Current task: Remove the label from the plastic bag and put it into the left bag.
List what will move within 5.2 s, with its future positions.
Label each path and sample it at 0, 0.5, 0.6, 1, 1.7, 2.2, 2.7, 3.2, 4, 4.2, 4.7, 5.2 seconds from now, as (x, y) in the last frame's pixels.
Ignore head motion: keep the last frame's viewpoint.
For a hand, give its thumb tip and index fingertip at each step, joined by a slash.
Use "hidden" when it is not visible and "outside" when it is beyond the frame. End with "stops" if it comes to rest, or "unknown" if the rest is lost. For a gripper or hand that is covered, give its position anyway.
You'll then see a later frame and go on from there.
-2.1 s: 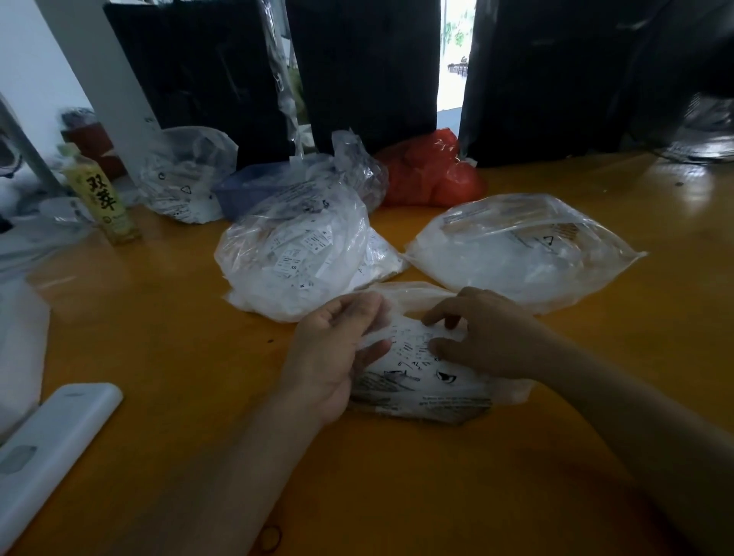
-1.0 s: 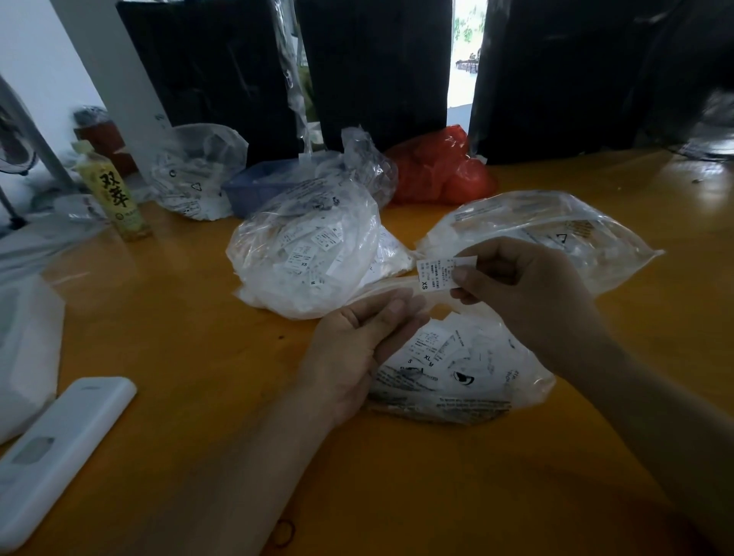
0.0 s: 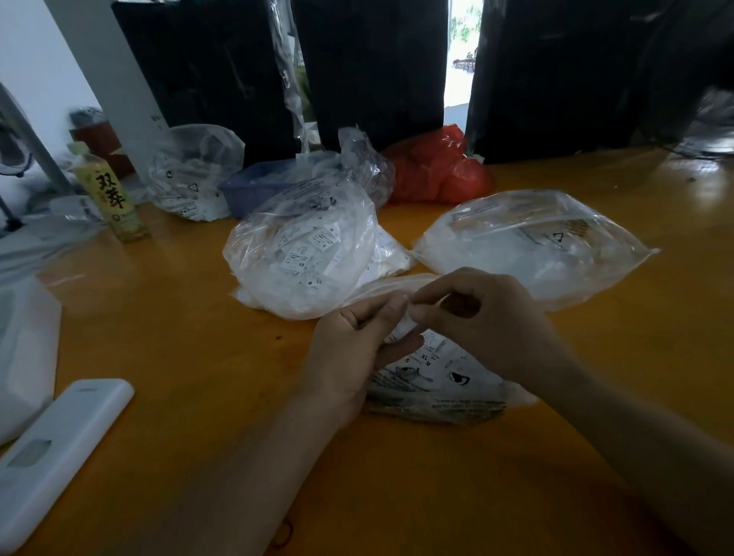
white printed label: (403, 324) (319, 235) (300, 240) hidden hidden hidden hidden hidden hidden hidden hidden hidden
white printed label: hidden hidden hidden hidden hidden hidden (440, 298) (451, 277) (452, 274) (443, 288) (443, 300) (420, 321)
small clear plastic pouch: (400, 322) (319, 235) (300, 240) hidden hidden hidden hidden hidden hidden hidden hidden hidden
small clear plastic pouch: hidden hidden hidden hidden (434, 286) (410, 300) (408, 298) (417, 301) (422, 306) (421, 308) (421, 312) (418, 323)
left hand: (403, 298)/(415, 291) (322, 243)/(325, 210) (297, 246)/(302, 226) (330, 246)/(343, 241) (456, 295)/(424, 266) (397, 296)/(391, 285) (396, 298)/(400, 290) (412, 313)/(417, 303) (415, 314)/(418, 303) (413, 314)/(413, 302) (417, 312)/(416, 300) (417, 309)/(413, 298)
right hand: (415, 307)/(412, 301) (509, 240)/(503, 243) (533, 256)/(529, 254) (532, 268)/(528, 270) (446, 279)/(442, 274) (434, 316)/(423, 305) (438, 306)/(443, 289) (447, 284)/(449, 239) (454, 279)/(449, 301) (445, 289)/(447, 290) (444, 297)/(448, 296) (433, 300)/(431, 297)

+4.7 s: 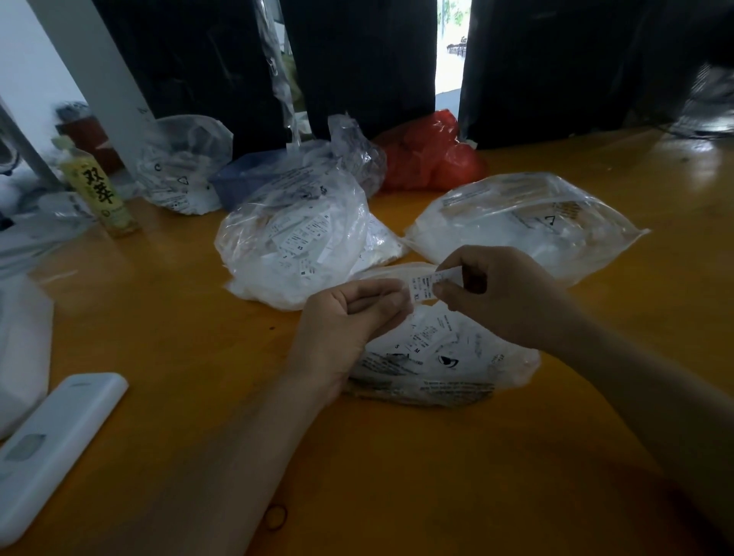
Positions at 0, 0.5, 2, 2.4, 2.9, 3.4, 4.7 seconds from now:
white printed label: (434, 284) (410, 306) hidden hidden hidden hidden hidden
left hand: (406, 297)/(406, 285) (407, 295)/(403, 283) (322, 241)/(322, 249) (358, 214)/(349, 231) (331, 189)/(330, 217) (322, 176)/(315, 220) (416, 290)/(415, 285)
right hand: (435, 282)/(439, 281) (423, 285)/(421, 282) (501, 234)/(497, 239) (500, 237)/(497, 245) (513, 232)/(507, 234) (520, 254)/(512, 259) (425, 278)/(429, 284)

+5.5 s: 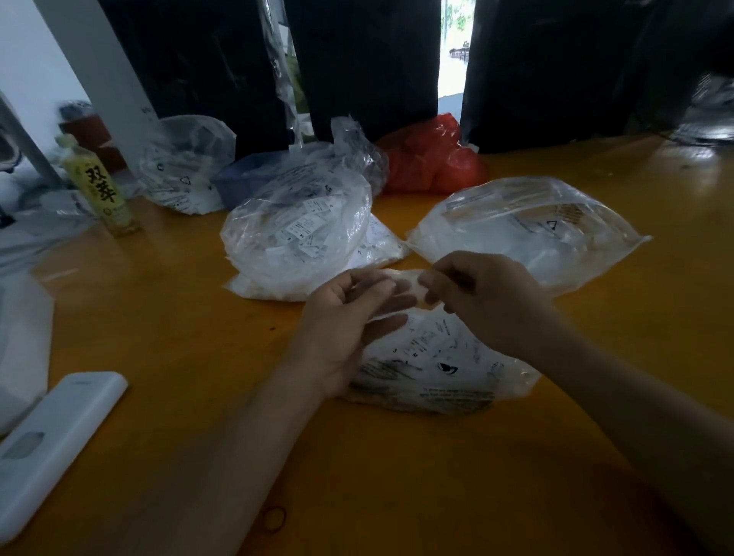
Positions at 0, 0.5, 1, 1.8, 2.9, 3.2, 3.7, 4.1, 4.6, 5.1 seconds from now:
white printed label: hidden hidden (417, 277) (416, 271) (406, 298) (284, 218) hidden hidden hidden hidden
small clear plastic pouch: (404, 288) (389, 288) (391, 283) (390, 290) (406, 298) (284, 218) hidden hidden hidden hidden
small clear plastic pouch: hidden hidden hidden hidden hidden hidden hidden hidden (390, 273) (375, 266)
left hand: (391, 284)/(392, 280) (380, 285)/(384, 274) (374, 278)/(380, 275) (385, 282)/(395, 280) (403, 295)/(407, 265) (293, 221)/(286, 195) (314, 228)/(329, 212) (349, 230)/(375, 224) (402, 251)/(404, 266) (377, 264)/(391, 259)
right hand: (424, 274)/(422, 285) (424, 317)/(428, 317) (434, 266)/(440, 272) (428, 274)/(438, 267) (428, 286)/(428, 276) (469, 284)/(464, 283) (517, 254)/(511, 244) (525, 223)/(516, 229) (415, 276)/(407, 260) (473, 253)/(470, 230)

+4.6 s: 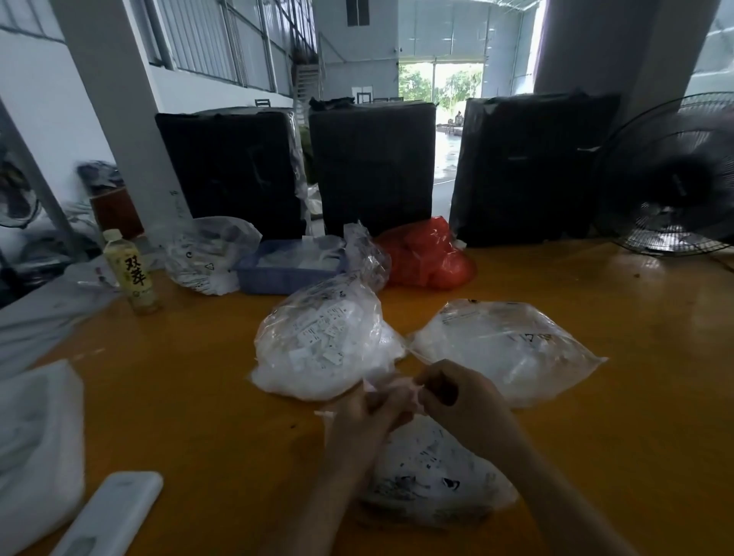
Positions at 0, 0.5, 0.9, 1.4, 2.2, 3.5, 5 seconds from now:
white printed label: hidden hidden hidden hidden hidden (429, 374) (424, 412)
small clear plastic pouch: (401, 392) (389, 383) (365, 371) (387, 384) (382, 386) (413, 393) (417, 419)
left hand: (413, 380)/(412, 383) (390, 381)/(402, 378) (368, 377)/(383, 393) (385, 386)/(407, 408) (380, 377)/(379, 382) (409, 393)/(409, 384) (414, 401)/(422, 398)
right hand: (422, 394)/(416, 382) (467, 371)/(465, 353) (531, 354)/(533, 366) (394, 395)/(388, 383) (405, 452)/(389, 406) (452, 372)/(445, 362) (435, 396)/(424, 368)

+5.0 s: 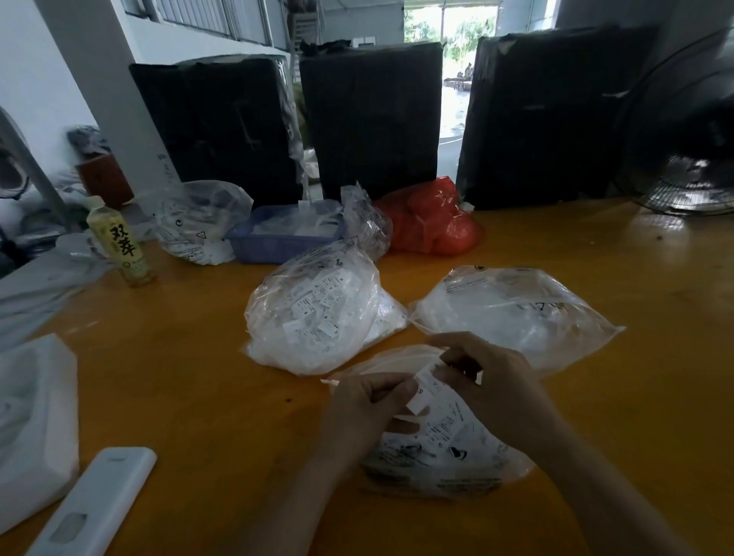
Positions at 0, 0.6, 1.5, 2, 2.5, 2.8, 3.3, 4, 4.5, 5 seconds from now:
white printed label: (424, 387) (406, 392) (311, 296) hidden hidden hidden hidden hidden hidden hidden
small clear plastic pouch: (417, 395) (406, 392) (311, 296) hidden hidden hidden hidden hidden hidden hidden
small clear plastic pouch: hidden hidden hidden hidden hidden (455, 354) (404, 346) (392, 350) (402, 359) (420, 376)
left hand: (414, 376)/(423, 373) (404, 365)/(415, 360) (317, 312)/(322, 302) (326, 308)/(325, 285) (336, 310)/(341, 293) (393, 320)/(398, 312) (394, 342)/(391, 342) (390, 354)/(392, 354) (391, 354)/(402, 355) (416, 367)/(416, 357)
right hand: (437, 371)/(426, 341) (421, 372)/(419, 369) (490, 346)/(483, 328) (504, 316)/(498, 321) (504, 313)/(495, 326) (464, 341)/(458, 359) (429, 360)/(427, 369) (425, 385)/(431, 389) (452, 353)/(462, 317) (457, 341)/(451, 329)

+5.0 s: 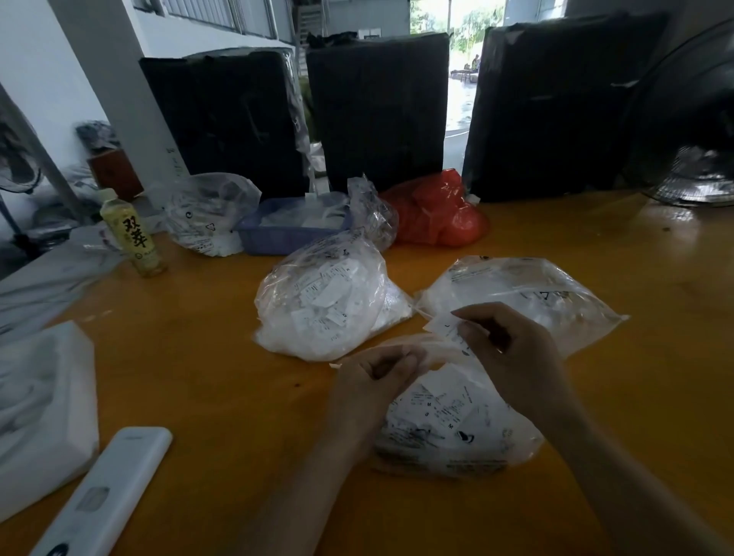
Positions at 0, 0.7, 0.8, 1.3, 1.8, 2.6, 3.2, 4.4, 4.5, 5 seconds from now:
white printed label: (447, 330) (441, 356) (437, 360) (424, 361) (421, 356) hidden hidden hidden hidden hidden
white printed label: hidden hidden hidden hidden hidden hidden hidden (440, 352) (457, 341) (464, 323)
small clear plastic pouch: hidden hidden hidden hidden hidden hidden (443, 346) (415, 355) (421, 355) (428, 353)
left hand: (421, 350)/(420, 343) (424, 365)/(423, 357) (424, 365)/(424, 357) (416, 356)/(420, 348) (416, 356)/(418, 333) (337, 289)/(343, 279) (436, 335)/(436, 317) (412, 350)/(414, 339) (412, 352)/(417, 341) (418, 354)/(420, 346)
right hand: (460, 327)/(455, 314) (454, 343)/(436, 333) (448, 352)/(428, 336) (444, 348)/(441, 337) (444, 348)/(441, 339) (524, 316)/(521, 317) (460, 336)/(450, 360) (453, 339)/(451, 347) (472, 319)/(471, 340) (471, 330)/(470, 313)

